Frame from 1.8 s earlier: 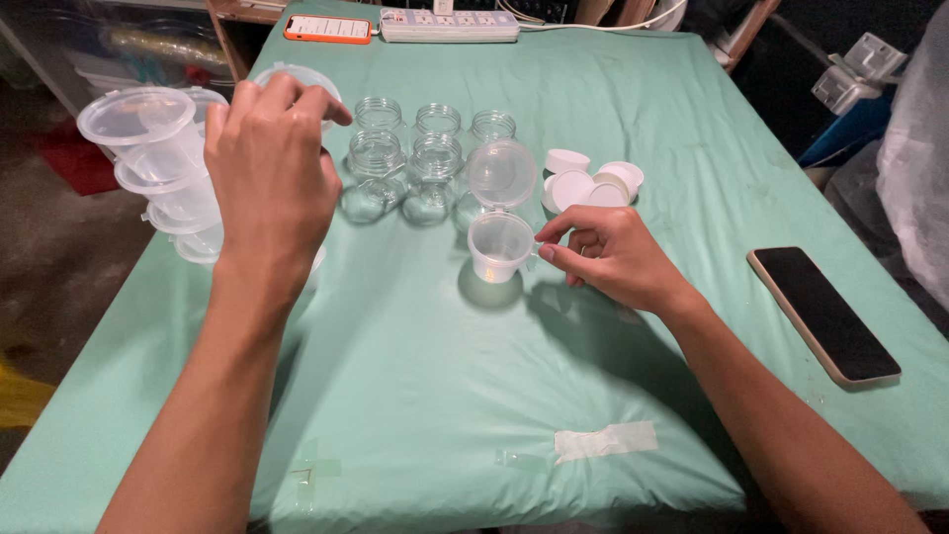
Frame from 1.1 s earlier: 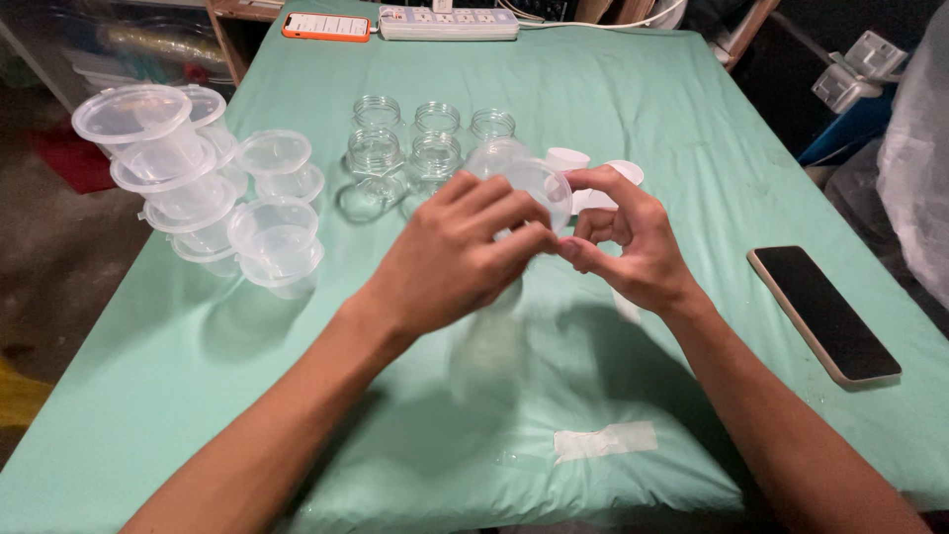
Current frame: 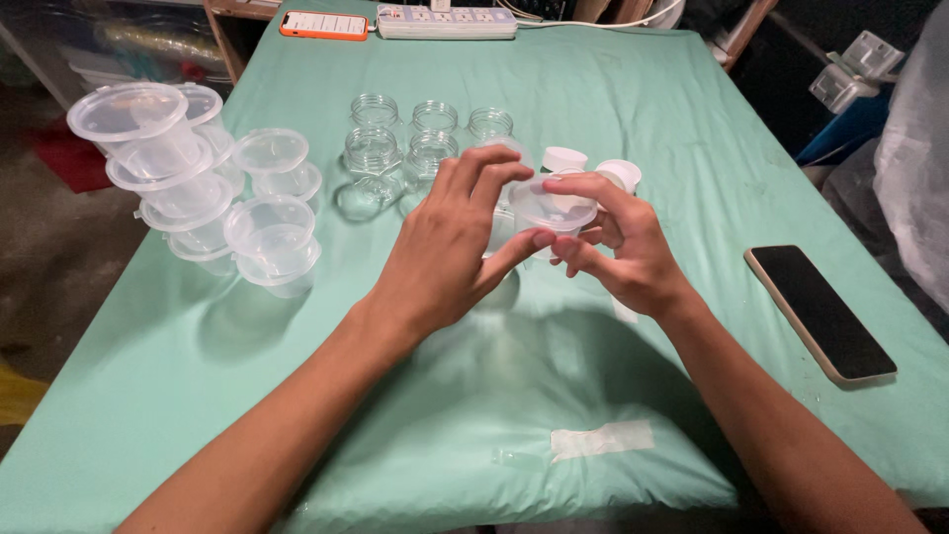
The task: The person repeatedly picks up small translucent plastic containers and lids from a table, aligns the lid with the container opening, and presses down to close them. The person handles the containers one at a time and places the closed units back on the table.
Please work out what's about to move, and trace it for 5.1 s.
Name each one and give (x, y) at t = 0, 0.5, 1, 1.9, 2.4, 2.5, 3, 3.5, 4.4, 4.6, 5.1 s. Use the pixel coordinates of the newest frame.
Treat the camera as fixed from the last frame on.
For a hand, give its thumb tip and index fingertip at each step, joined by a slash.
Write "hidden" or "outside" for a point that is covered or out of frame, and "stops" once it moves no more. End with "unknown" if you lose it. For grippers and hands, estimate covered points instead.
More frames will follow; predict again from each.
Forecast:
translucent plastic cup with hinged lid: (550, 212) (551, 221) (545, 225) (543, 235) (544, 237) (544, 237) (544, 236) (543, 235) (544, 236) (544, 259) (562, 252)
left hand: (547, 238)/(523, 170) (555, 244)/(521, 163) (558, 249)/(520, 163) (555, 274)/(524, 180) (557, 277)/(525, 181) (557, 276)/(525, 181) (556, 276)/(523, 174) (553, 277)/(525, 169) (550, 275)/(529, 170) (519, 294)/(548, 183) (540, 293)/(566, 211)
right hand: (558, 239)/(546, 188) (571, 247)/(551, 196) (557, 238)/(552, 211) (558, 236)/(562, 215) (563, 235)/(564, 217) (561, 235)/(563, 217) (562, 230)/(562, 217) (567, 224)/(564, 220) (577, 216)/(567, 227) (642, 166)/(619, 205) (666, 151)/(632, 178)

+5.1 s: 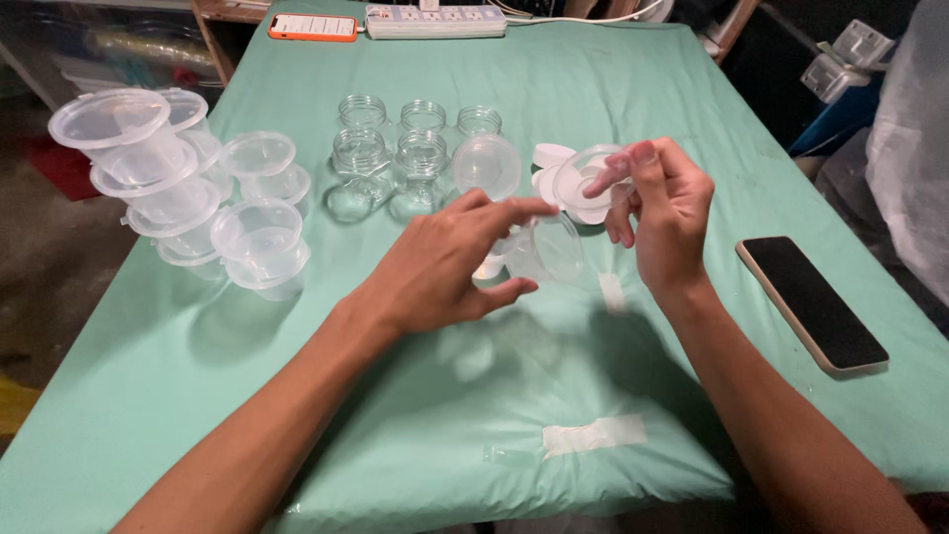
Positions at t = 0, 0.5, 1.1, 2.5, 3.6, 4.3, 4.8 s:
translucent plastic cup with hinged lid: (549, 248) (565, 256) (483, 203) (482, 235) (472, 241) stops
translucent plastic cup with hinged lid: (120, 133) (120, 133) (120, 133) (120, 133) (120, 133) (80, 127) (58, 130)
left hand: (527, 289)/(551, 206) (541, 299)/(558, 231) (486, 242)/(457, 192) (498, 260)/(464, 220) (298, 134)/(278, 96) (205, 156)/(236, 107) (167, 143)/(202, 108)
right hand: (650, 144)/(618, 172) (633, 148)/(600, 170) (534, 238)/(519, 226) (526, 255)/(520, 241) stops

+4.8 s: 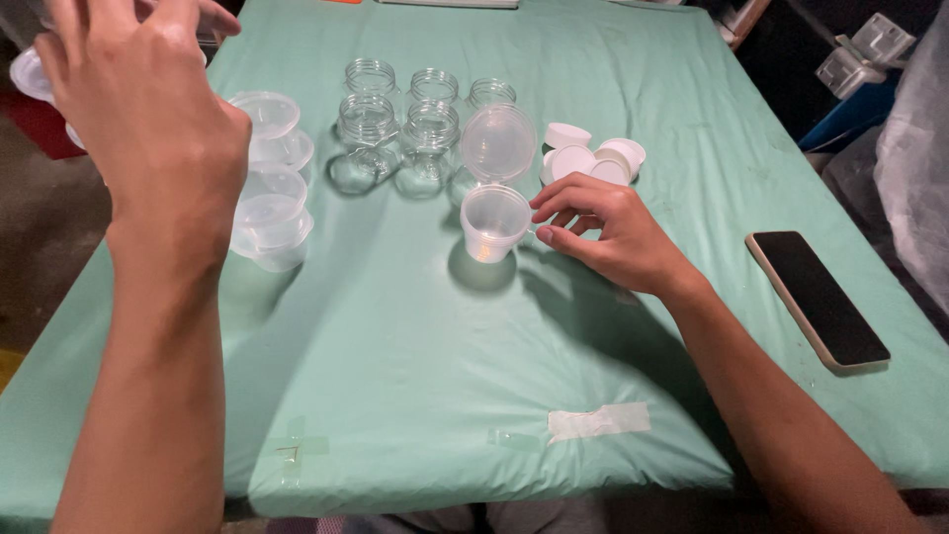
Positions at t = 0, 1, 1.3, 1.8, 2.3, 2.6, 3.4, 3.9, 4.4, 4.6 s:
translucent plastic cup with hinged lid: (52, 77) (83, 58) (134, 30) (510, 137) (565, 198) (572, 201) (556, 211) (553, 199) (549, 204) (540, 208)
left hand: (169, 101)/(207, 64) (137, 103)/(156, 88) (181, 94)/(195, 72) (571, 255)/(571, 241) (568, 265)/(603, 285) (561, 247)/(589, 235) (560, 224)/(555, 201) (560, 223)/(523, 155) (560, 228)/(528, 162) (558, 229)/(527, 172)
right hand: (541, 233)/(537, 221) (539, 233)/(535, 221) (540, 232)/(537, 221) (581, 202)/(576, 151) (610, 212)/(568, 163) (594, 234)/(572, 167) (562, 236)/(544, 178) (578, 217)/(568, 162) (575, 222)/(559, 177) (566, 222)/(555, 186)

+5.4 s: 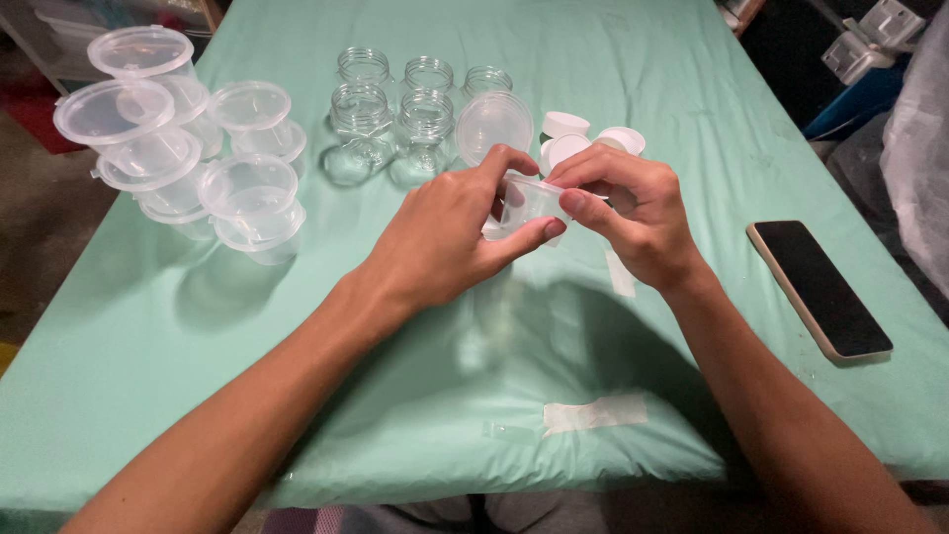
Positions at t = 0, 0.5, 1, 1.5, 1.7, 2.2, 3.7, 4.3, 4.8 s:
translucent plastic cup with hinged lid: (535, 205) (535, 205) (535, 206) (537, 206) (536, 206) (547, 234) (507, 184) (499, 204) (500, 202)
left hand: (559, 232)/(524, 172) (562, 236)/(526, 168) (560, 238)/(528, 165) (560, 239)/(529, 163) (560, 239)/(532, 163) (555, 271)/(547, 158) (507, 218)/(487, 179) (519, 229)/(484, 190) (515, 223)/(480, 180)
right hand: (567, 198)/(560, 193) (571, 195)/(563, 196) (572, 192)/(565, 195) (574, 186)/(563, 188) (577, 185)/(566, 186) (612, 151)/(593, 168) (538, 223)/(531, 213) (550, 200)/(547, 186) (537, 220)/(530, 207)

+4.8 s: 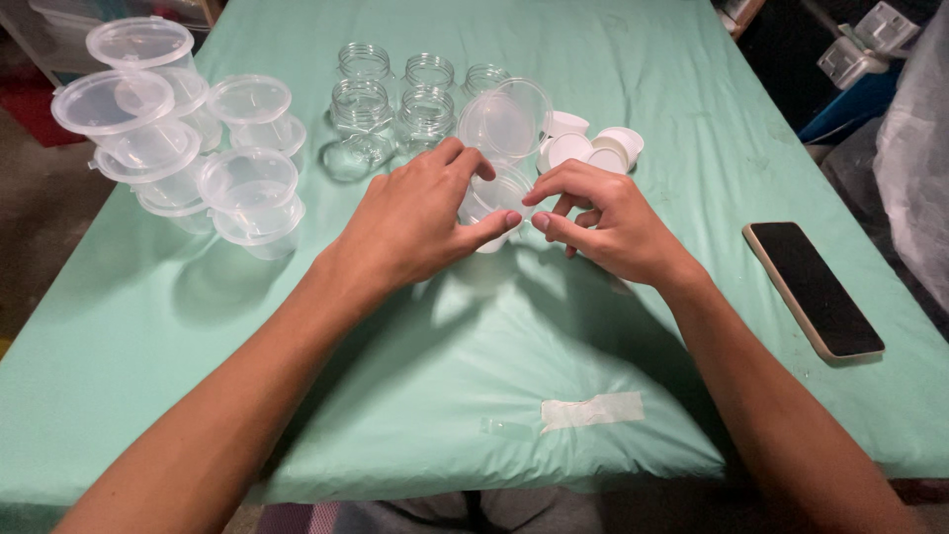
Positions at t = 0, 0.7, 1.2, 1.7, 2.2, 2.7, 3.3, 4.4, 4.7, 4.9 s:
translucent plastic cup with hinged lid: (122, 116) (122, 116) (122, 116) (122, 116) (122, 116) (122, 116) (122, 116) (122, 116) (122, 116) (91, 104)
left hand: (513, 222)/(477, 178) (505, 232)/(470, 167) (513, 242)/(481, 176) (514, 256)/(485, 186) (518, 249)/(491, 185) (516, 252)/(492, 184) (509, 259)/(474, 193) (318, 68)/(312, 47) (244, 85)/(247, 47) (223, 96)/(242, 56)
right hand: (535, 219)/(528, 206) (534, 220)/(527, 192) (533, 225)/(519, 184) (525, 230)/(514, 183) (525, 231)/(514, 184) (524, 233)/(511, 182) (527, 233)/(515, 188) (536, 234)/(525, 202) stops

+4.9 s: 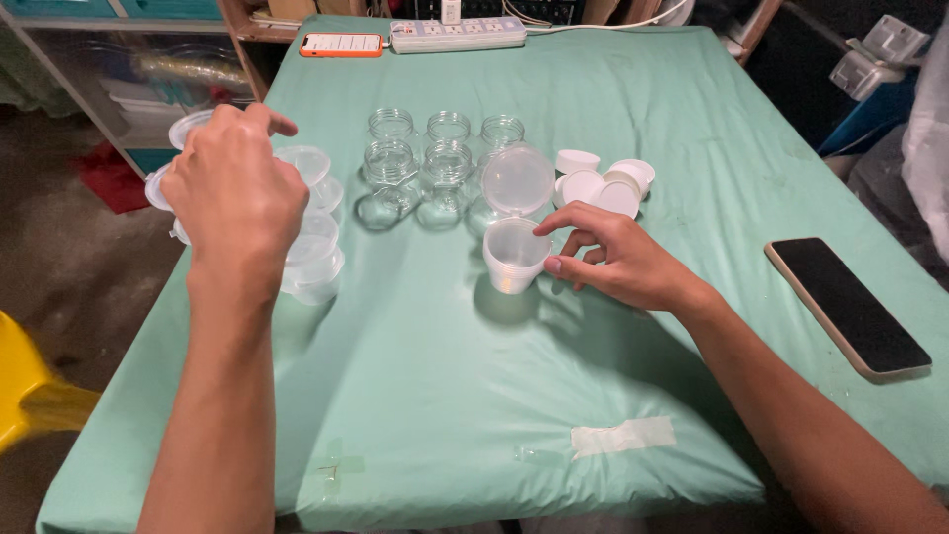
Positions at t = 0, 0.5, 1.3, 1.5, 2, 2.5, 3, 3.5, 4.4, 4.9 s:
translucent plastic cup with hinged lid: (163, 190) (165, 193) (174, 166) (163, 137) (168, 84) (530, 188) (552, 214) (558, 216) (541, 228) (547, 248)
left hand: (265, 168)/(280, 134) (252, 187)/(273, 137) (231, 172)/(242, 106) (220, 159)/(234, 95) (227, 132)/(267, 77) (579, 279)/(590, 264) (587, 302)/(619, 290) (556, 277)/(600, 261) (555, 262)/(531, 169) (562, 267)/(528, 190)
right hand: (548, 266)/(539, 237) (549, 265)/(539, 238) (547, 265)/(537, 236) (547, 265)/(537, 236) (547, 264)/(537, 236) (583, 226)/(576, 178) (592, 258)/(571, 170) (596, 255)/(564, 190) (577, 267)/(566, 172) (567, 258)/(553, 224)

